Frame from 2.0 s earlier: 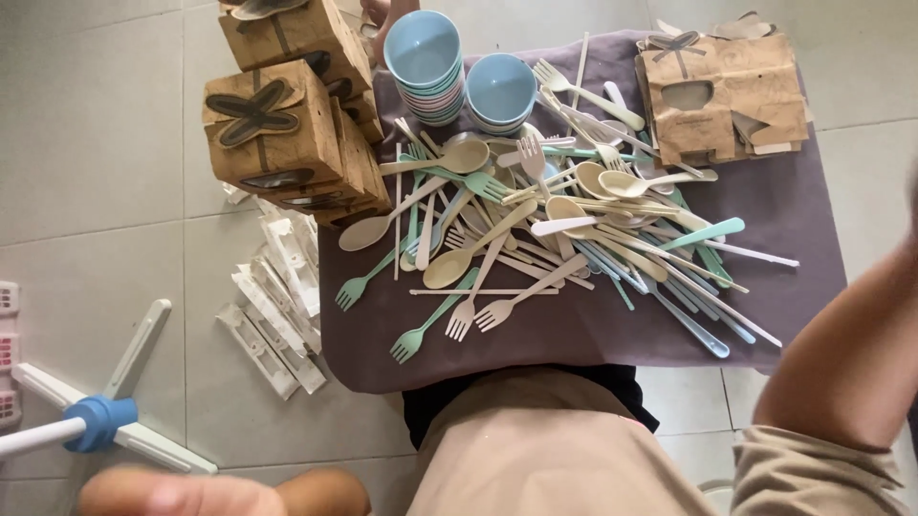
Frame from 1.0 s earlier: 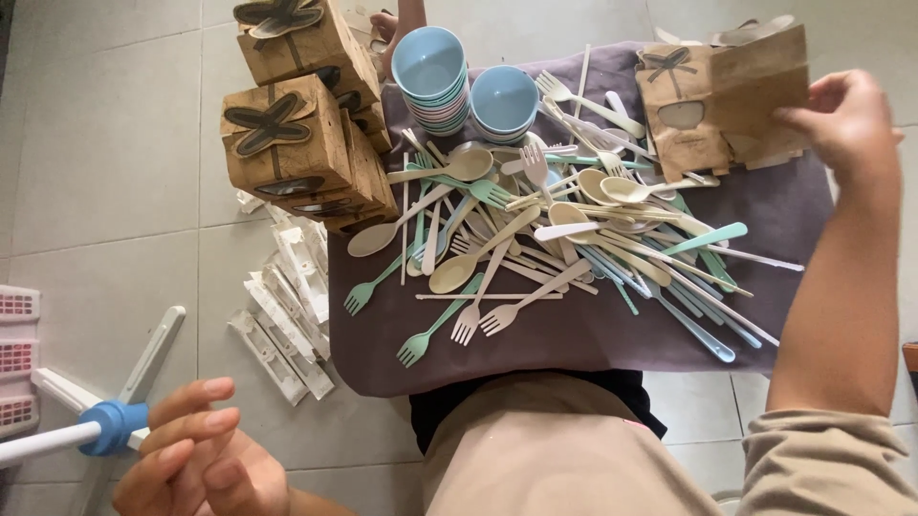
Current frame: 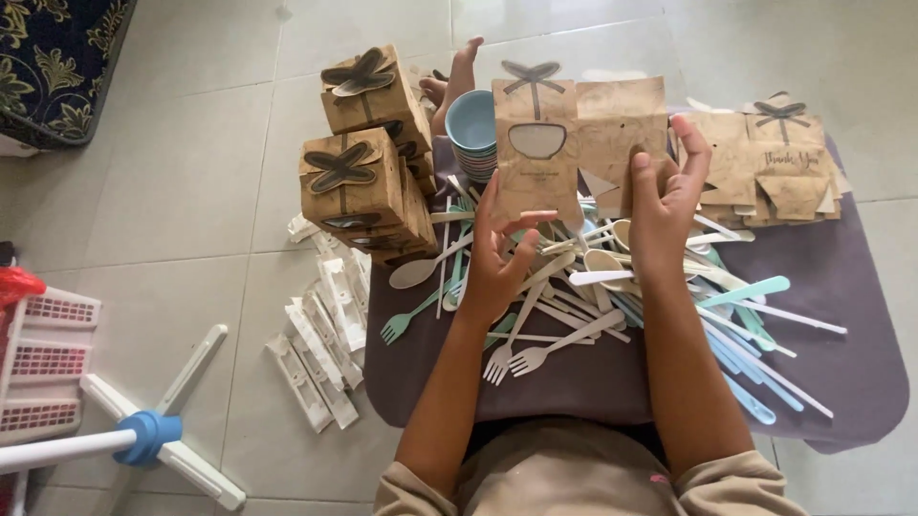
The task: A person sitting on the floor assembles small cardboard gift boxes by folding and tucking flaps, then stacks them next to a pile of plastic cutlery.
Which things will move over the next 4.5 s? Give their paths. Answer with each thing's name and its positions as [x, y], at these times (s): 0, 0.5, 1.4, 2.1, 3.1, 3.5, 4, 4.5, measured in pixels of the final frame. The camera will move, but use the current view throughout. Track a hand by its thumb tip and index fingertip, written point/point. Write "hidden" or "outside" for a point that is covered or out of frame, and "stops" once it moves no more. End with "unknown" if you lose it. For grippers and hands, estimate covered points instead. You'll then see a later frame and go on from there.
brown cardboard gift box with bow print: [579, 148] [555, 155] [536, 185] [533, 189] [611, 127] [551, 171] [519, 182] [491, 200]
left hand: [534, 238]/[494, 179] [516, 230]/[495, 200] [534, 249]/[515, 194] [521, 252]/[495, 193] [563, 251]/[470, 179] [537, 225]/[544, 215] [535, 215]/[523, 200] [518, 228]/[454, 233]
right hand: [642, 157]/[680, 118] [617, 165]/[658, 123] [560, 204]/[602, 133] [588, 188]/[594, 155] [582, 186]/[697, 142] [536, 206]/[580, 177] [523, 217]/[527, 210] [540, 201]/[630, 179]

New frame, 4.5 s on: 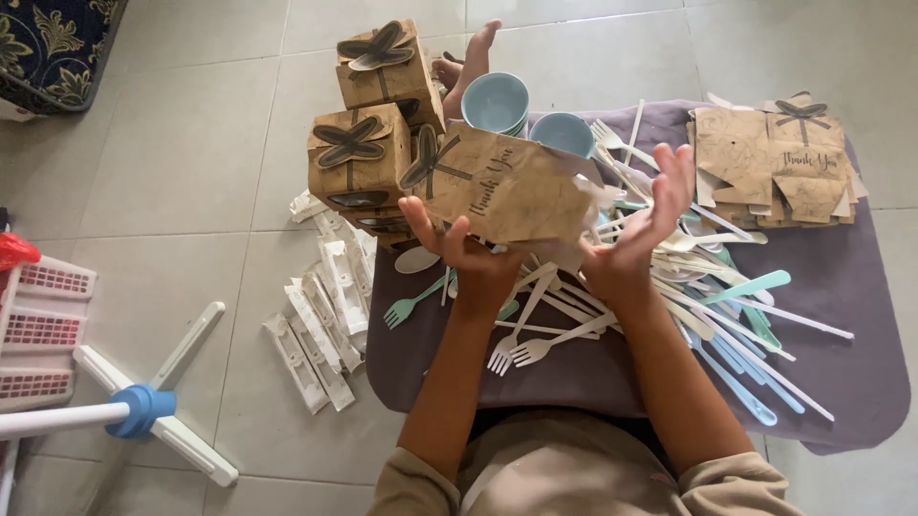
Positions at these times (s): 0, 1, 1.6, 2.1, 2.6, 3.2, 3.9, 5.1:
brown cardboard gift box with bow print: [509, 189] [532, 188] [536, 185] [556, 173] [556, 174] [570, 158] [538, 158] [535, 162]
left hand: [536, 219]/[471, 221] [543, 221]/[473, 197] [555, 228]/[472, 195] [578, 270]/[500, 196] [544, 272]/[490, 185] [548, 258]/[509, 177] [524, 227]/[476, 175] [530, 230]/[466, 179]
right hand: [560, 192]/[658, 172] [589, 218]/[630, 196] [590, 231]/[576, 185] [594, 209]/[589, 196] [607, 220]/[583, 208] [622, 201]/[588, 196] [593, 212]/[583, 189] [626, 210]/[601, 199]

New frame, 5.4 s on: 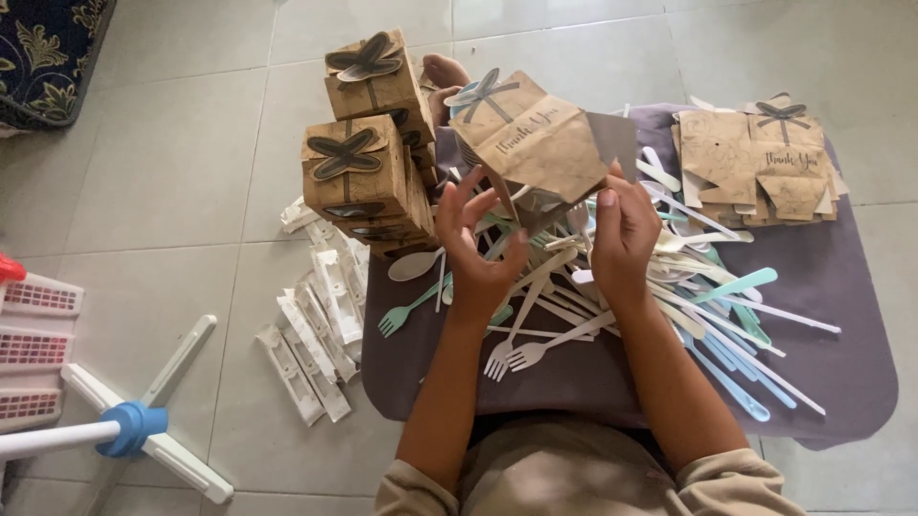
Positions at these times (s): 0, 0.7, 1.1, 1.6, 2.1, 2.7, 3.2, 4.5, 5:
brown cardboard gift box with bow print: [541, 148] [553, 156] [533, 154] [542, 186] [598, 173] [557, 189] [548, 178] [554, 170] [512, 169]
left hand: [523, 230]/[444, 185] [547, 243]/[462, 193] [519, 229]/[435, 186] [483, 229]/[422, 188] [539, 250]/[492, 178] [555, 262]/[488, 198] [555, 228]/[502, 193] [543, 224]/[505, 202] [557, 254]/[448, 193]
right hand: [610, 192]/[586, 179] [571, 204]/[628, 179] [571, 199]/[633, 191] [527, 260]/[618, 137] [553, 227]/[672, 140] [521, 266]/[565, 197] [585, 232]/[607, 179] [610, 183]/[699, 151] [554, 218]/[577, 193]

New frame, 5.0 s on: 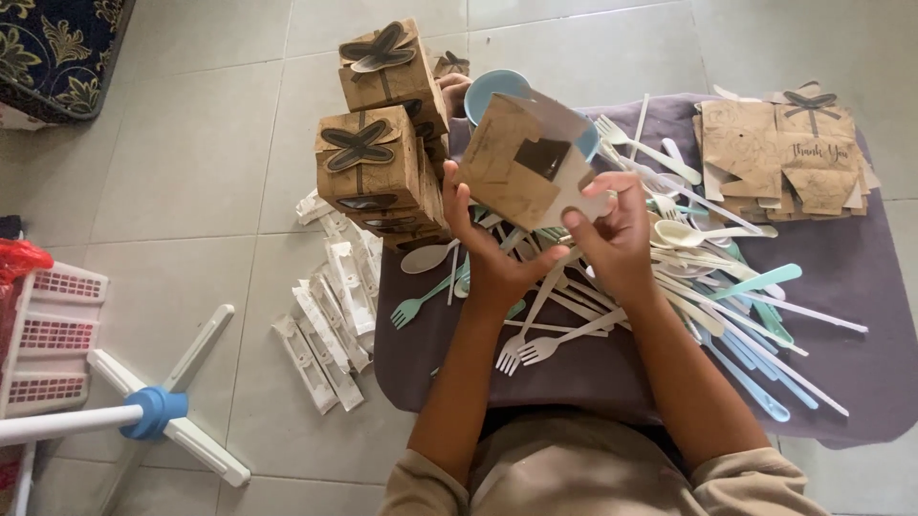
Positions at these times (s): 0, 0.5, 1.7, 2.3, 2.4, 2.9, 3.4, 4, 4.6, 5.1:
brown cardboard gift box with bow print: [526, 162] [539, 168] [544, 176] [538, 174] [523, 171] [555, 170] [548, 169] [544, 170] [560, 176] [570, 140]
left hand: [571, 250]/[460, 186] [565, 230]/[512, 188] [576, 230]/[541, 190] [567, 234]/[513, 194] [549, 229]/[488, 189] [572, 229]/[531, 191] [579, 228]/[558, 199] [577, 228]/[558, 202] [578, 234]/[543, 202] [570, 228]/[510, 180]
right hand: [569, 213]/[593, 187] [603, 201]/[638, 142] [590, 184]/[577, 184] [613, 188]/[608, 156] [607, 182]/[621, 145] [615, 194]/[631, 182] [572, 220]/[584, 174] [577, 214]/[577, 179] [595, 192]/[632, 145] [602, 192]/[654, 156]

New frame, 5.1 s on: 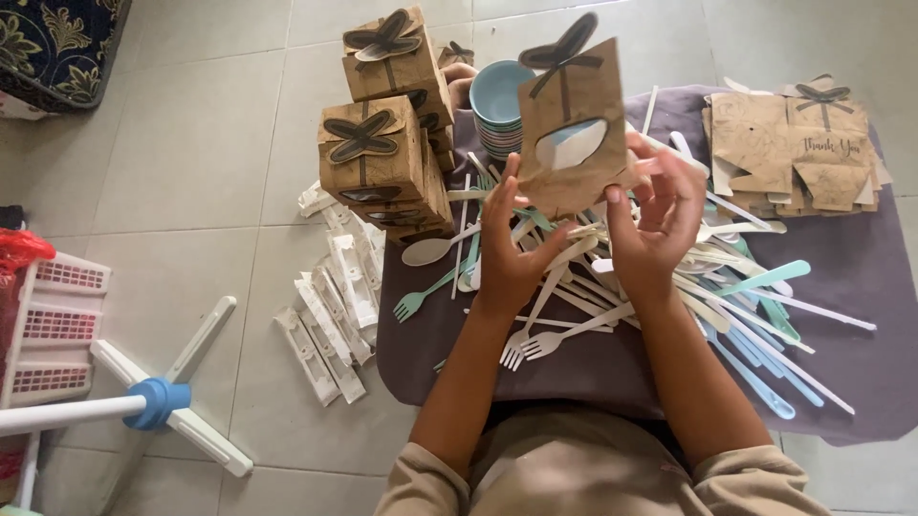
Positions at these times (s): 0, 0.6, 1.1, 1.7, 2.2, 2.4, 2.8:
brown cardboard gift box with bow print: [574, 132] [589, 148] [553, 185] [530, 173] [557, 176] [567, 175] [568, 191]
left hand: [573, 222]/[512, 173] [536, 201]/[527, 179] [487, 204]/[501, 188] [557, 215]/[495, 184] [490, 207]/[485, 187] [512, 200]/[483, 173] [496, 208]/[526, 176]
right hand: [606, 185]/[660, 148] [599, 200]/[641, 160] [606, 206]/[598, 173] [571, 203]/[585, 180] [653, 170]/[671, 145] [660, 159]/[666, 138] [595, 180]/[596, 167]

